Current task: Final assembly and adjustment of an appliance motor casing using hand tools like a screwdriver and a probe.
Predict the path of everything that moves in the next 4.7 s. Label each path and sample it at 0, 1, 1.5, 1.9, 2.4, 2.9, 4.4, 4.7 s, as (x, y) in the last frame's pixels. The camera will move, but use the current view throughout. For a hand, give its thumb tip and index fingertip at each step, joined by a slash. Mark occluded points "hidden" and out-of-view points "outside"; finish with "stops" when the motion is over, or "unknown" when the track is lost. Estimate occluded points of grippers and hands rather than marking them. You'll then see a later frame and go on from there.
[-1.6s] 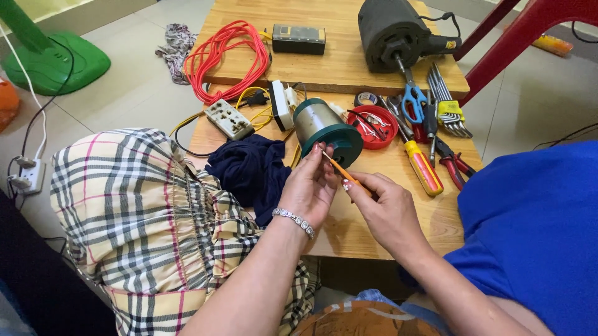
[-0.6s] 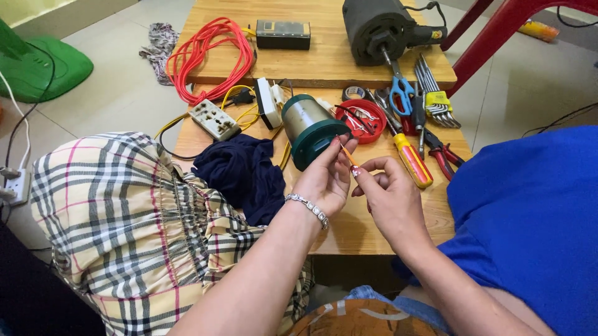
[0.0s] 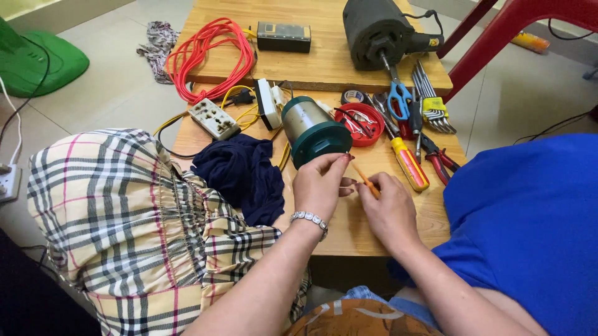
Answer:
thin orange tester screwdriver: (367, 182) (365, 211) stops
right hand: (358, 187)/(367, 186) (356, 163)/(355, 153) (354, 165)/(351, 158) stops

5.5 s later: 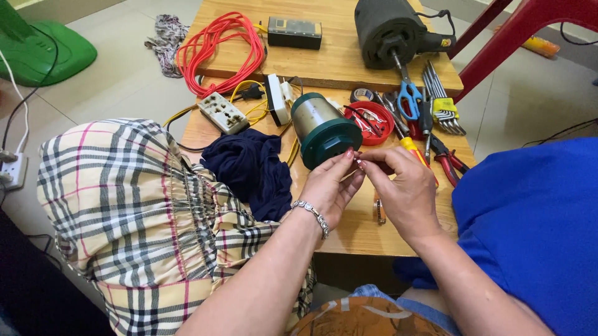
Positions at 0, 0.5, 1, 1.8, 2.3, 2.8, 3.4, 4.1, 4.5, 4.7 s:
small metal screw: (356, 156) (355, 157) (351, 154) (348, 130) stops
left hand: (349, 153)/(353, 154) (346, 152)/(351, 153) (340, 149)/(349, 153) (330, 143)/(341, 158) (331, 147)/(341, 159) (332, 149)/(341, 157) (344, 141)/(338, 114) (344, 135)/(341, 116) stops
right hand: (364, 163)/(360, 156) (363, 163)/(358, 156) (363, 157)/(358, 152) (356, 135)/(353, 128) stops

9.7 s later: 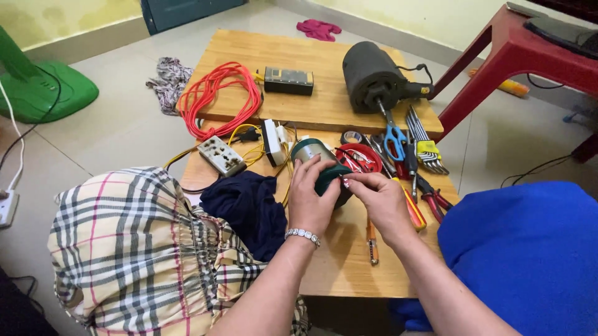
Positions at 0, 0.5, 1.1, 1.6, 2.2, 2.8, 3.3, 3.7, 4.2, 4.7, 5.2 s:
thin orange tester screwdriver: (371, 236) (371, 236) (371, 236) (371, 236) (371, 236) (371, 236) (366, 193) (376, 189) (389, 195) (381, 187) (387, 161)
small metal screw: hidden hidden hidden hidden hidden hidden hidden hidden (374, 199) (370, 196) (371, 161)
right hand: (347, 186)/(346, 175) (346, 188)/(347, 177) (344, 183)/(344, 175) (344, 182)/(345, 175) (366, 189)/(364, 180) (355, 223)/(377, 229) (373, 207)/(371, 198) (386, 203)/(381, 195) (382, 203)/(387, 201) (373, 196)/(379, 196) (369, 158)/(375, 167)

